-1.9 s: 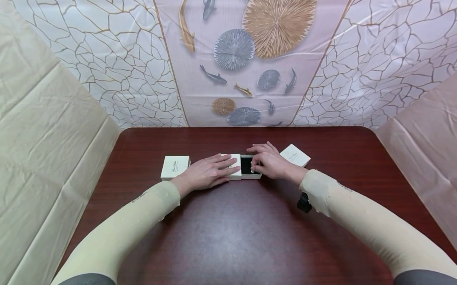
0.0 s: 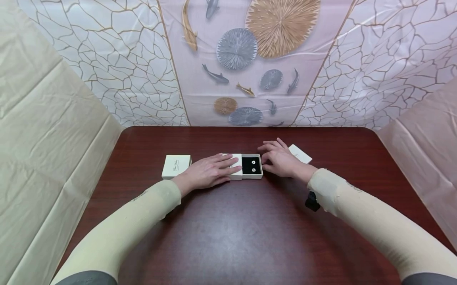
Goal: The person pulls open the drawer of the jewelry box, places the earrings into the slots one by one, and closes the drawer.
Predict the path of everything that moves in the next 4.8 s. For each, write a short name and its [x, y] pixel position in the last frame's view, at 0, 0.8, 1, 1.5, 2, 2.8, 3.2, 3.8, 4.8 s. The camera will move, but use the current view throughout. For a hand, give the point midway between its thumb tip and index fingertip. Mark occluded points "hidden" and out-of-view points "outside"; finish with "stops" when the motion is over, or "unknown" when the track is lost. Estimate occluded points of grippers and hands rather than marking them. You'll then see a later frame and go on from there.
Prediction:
white jewelry box with sliding drawer: [240, 166] [237, 166] [237, 166] [236, 166] [234, 166] stops
right hand: [268, 166] [263, 166] [263, 166] [259, 166] [255, 167] [252, 167] [250, 168] [250, 167] [255, 165]

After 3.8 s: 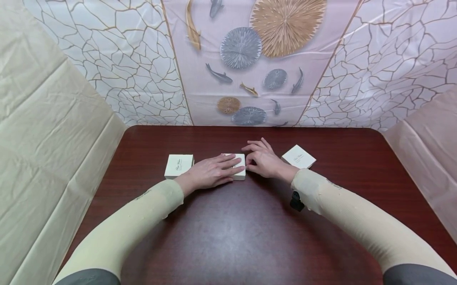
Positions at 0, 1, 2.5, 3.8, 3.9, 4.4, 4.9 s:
white jewelry box with sliding drawer: [299, 158] [299, 158] [296, 162] [283, 164] [281, 165] [277, 168] [278, 167]
left hand: [242, 174] [243, 174] [244, 177] [246, 192] [246, 193] [248, 196] [251, 196]
right hand: [253, 168] [258, 166] [296, 157] [285, 165] [283, 166] [278, 170] [281, 171]

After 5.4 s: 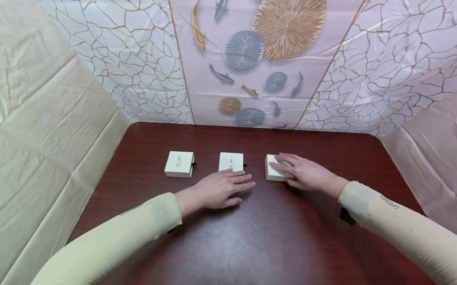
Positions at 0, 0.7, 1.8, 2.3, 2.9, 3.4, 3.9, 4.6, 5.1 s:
left hand: [253, 192] [266, 185] [288, 176] stops
right hand: [282, 171] [290, 167] [306, 163] [309, 165] [305, 166] [301, 168] [299, 169] [300, 168] [305, 169]

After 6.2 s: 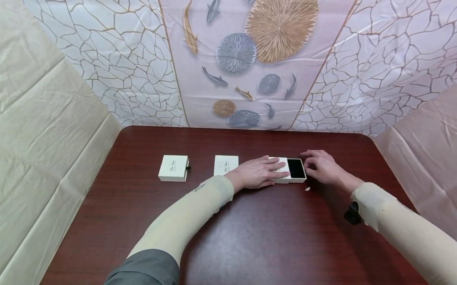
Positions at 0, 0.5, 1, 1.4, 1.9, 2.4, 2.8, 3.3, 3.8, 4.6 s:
small gold stud earring: [308, 188] [308, 188] [308, 188] [308, 188] [309, 188] [309, 188] [310, 188] [313, 186] [310, 176] [297, 166]
right hand: [309, 170] [311, 170] [315, 175] [316, 182] [313, 188] [313, 188] [315, 189] [318, 187] [315, 175] [302, 164]

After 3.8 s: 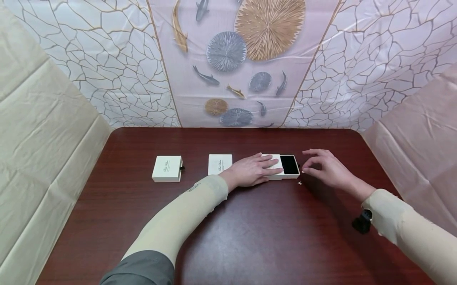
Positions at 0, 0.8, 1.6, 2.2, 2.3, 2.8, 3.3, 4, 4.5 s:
small gold stud earring: [302, 172] [289, 163] stops
right hand: [307, 170] [294, 161] [293, 161] [292, 161] [293, 161] [292, 161] [295, 159] [303, 165] [306, 174]

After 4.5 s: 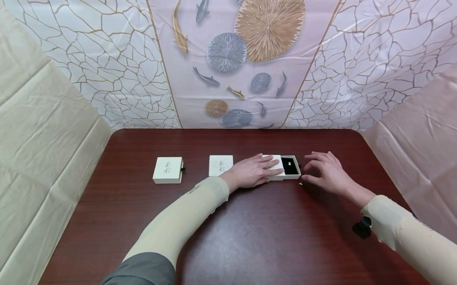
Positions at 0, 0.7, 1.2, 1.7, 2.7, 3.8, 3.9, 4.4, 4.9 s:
small gold stud earring: [301, 184] [300, 183] [302, 181] [307, 178] [294, 165] [289, 169] stops
right hand: [307, 175] [304, 182] [307, 181] [311, 177] [298, 165] [295, 170] [295, 170] [294, 169] [296, 165]

